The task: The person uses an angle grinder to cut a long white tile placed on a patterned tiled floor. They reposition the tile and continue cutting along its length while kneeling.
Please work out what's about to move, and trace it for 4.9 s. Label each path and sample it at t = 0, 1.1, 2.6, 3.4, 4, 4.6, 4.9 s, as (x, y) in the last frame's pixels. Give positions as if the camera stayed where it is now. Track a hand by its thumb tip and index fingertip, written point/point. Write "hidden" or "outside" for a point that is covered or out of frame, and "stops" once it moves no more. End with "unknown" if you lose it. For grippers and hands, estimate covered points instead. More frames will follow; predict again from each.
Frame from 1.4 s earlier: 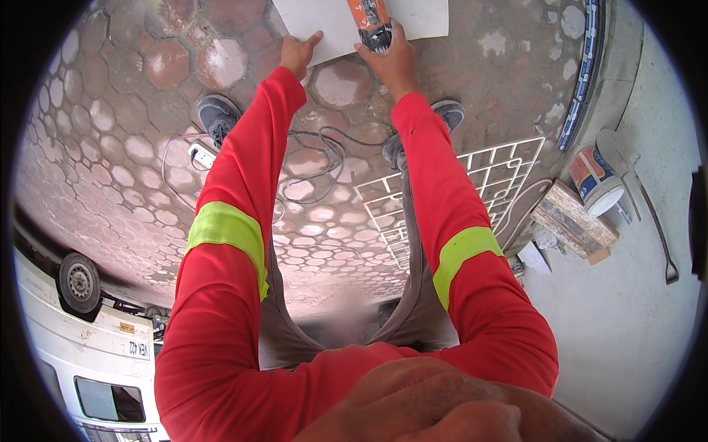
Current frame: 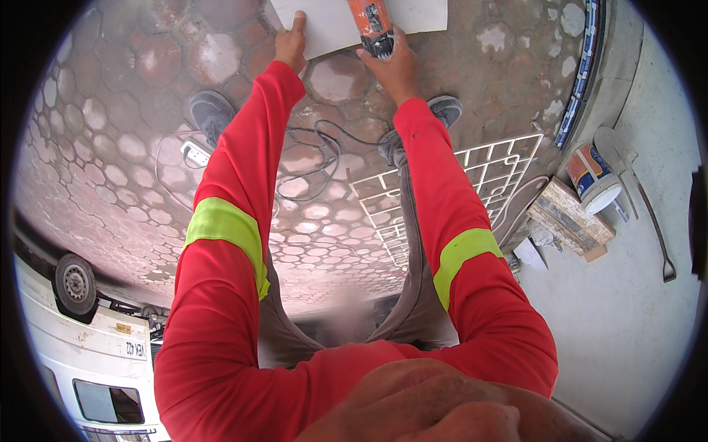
orange angle grinder: (371, 19) (379, 30) (382, 49) (384, 52) (386, 60) (388, 62) (390, 67)
left hand: (301, 11)/(299, 18) (299, 11)/(296, 26) (302, 14)/(305, 26) (308, 26)/(297, 24) (316, 30)/(295, 18) (297, 11)/(295, 26) (299, 12)/(297, 23)
right hand: (357, 52)/(390, 26) (366, 63)/(396, 35) (371, 83)/(401, 56) (374, 87)/(401, 61) (375, 93)/(401, 67) (377, 95)/(404, 69) (378, 100)/(405, 73)

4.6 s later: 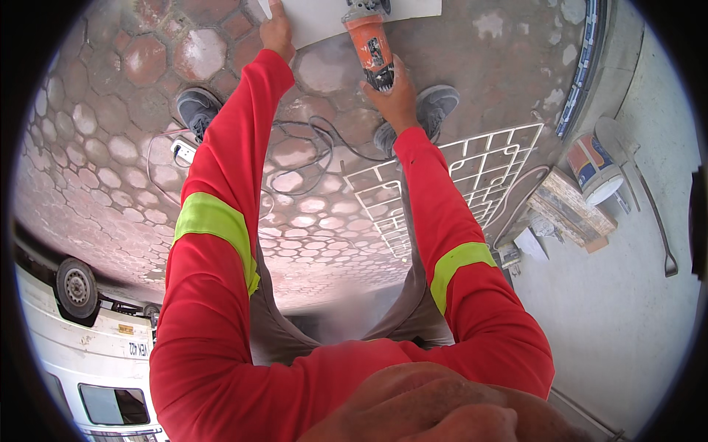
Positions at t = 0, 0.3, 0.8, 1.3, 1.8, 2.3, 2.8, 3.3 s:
orange angle grinder: (372, 48) (374, 53) (376, 57) (379, 60) (383, 61) (381, 62) (424, 114) hidden
left hand: outside/(273, 16) (272, 0)/(274, 13) (273, 1)/(279, 12) (275, 1)/(280, 12) (277, 2)/(279, 15) outside/(283, 13) outside/(257, 17) unknown
right hand: (360, 84)/(390, 54) (362, 89)/(391, 59) (367, 94)/(394, 65) (370, 96)/(397, 67) (373, 98)/(399, 69) (372, 96)/(396, 68) (405, 168)/(446, 125) unknown

